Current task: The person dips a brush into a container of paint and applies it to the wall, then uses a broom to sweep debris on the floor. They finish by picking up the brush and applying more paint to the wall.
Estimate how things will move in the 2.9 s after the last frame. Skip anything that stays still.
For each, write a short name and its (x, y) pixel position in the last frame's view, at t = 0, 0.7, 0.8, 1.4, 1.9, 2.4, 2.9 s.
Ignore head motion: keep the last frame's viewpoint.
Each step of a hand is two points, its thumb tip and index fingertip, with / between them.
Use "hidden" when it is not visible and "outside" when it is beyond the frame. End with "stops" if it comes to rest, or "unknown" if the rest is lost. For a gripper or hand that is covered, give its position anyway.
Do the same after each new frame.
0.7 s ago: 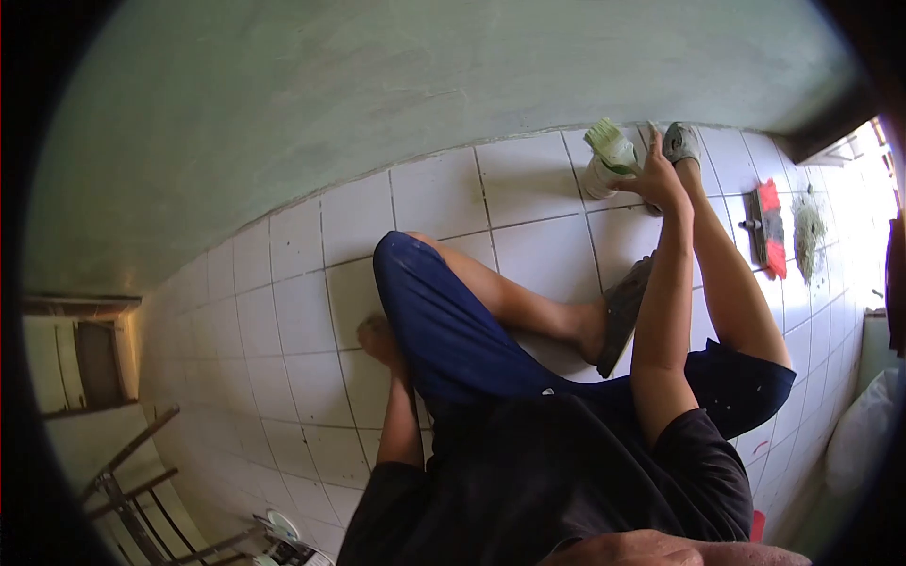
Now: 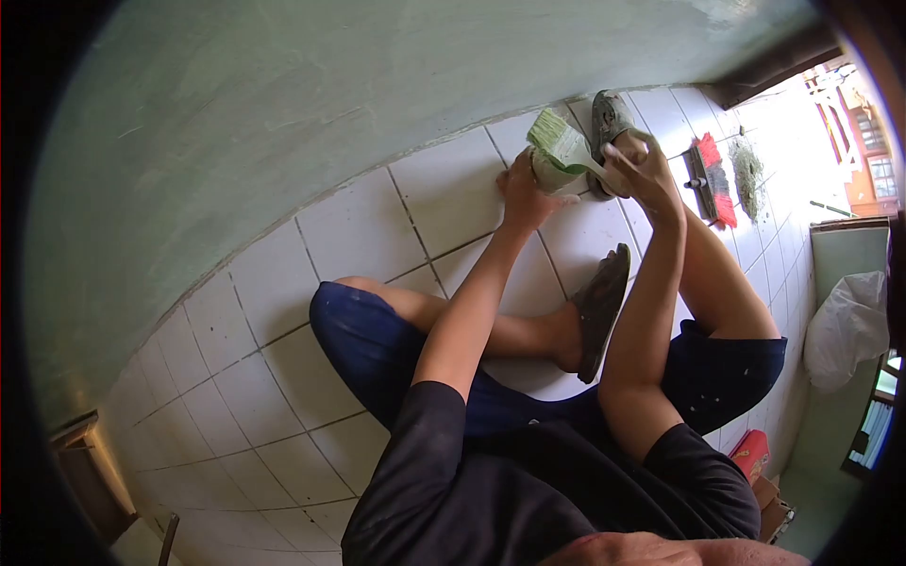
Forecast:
small cup of green paint: (555, 168) (464, 167) (447, 173) (390, 199) (405, 198) (420, 185) (427, 203)
wide paintbrush with green paint: (569, 149) (479, 143) (460, 146) (390, 166) (407, 169) (483, 129) (538, 198)
left hand: (575, 201)/(534, 149) (488, 185)/(459, 159) (475, 186)/(441, 162) (422, 198)/(375, 190) (426, 196)/(383, 181) (441, 206)/(393, 172) (430, 203)/(402, 172)
right hand: (601, 148)/(626, 132) (487, 41)/(525, 72) (497, 47)/(522, 76) (505, 65)/(563, 38) (452, 184)/(477, 183) (542, 119)/(537, 111) (584, 209)/(578, 174)

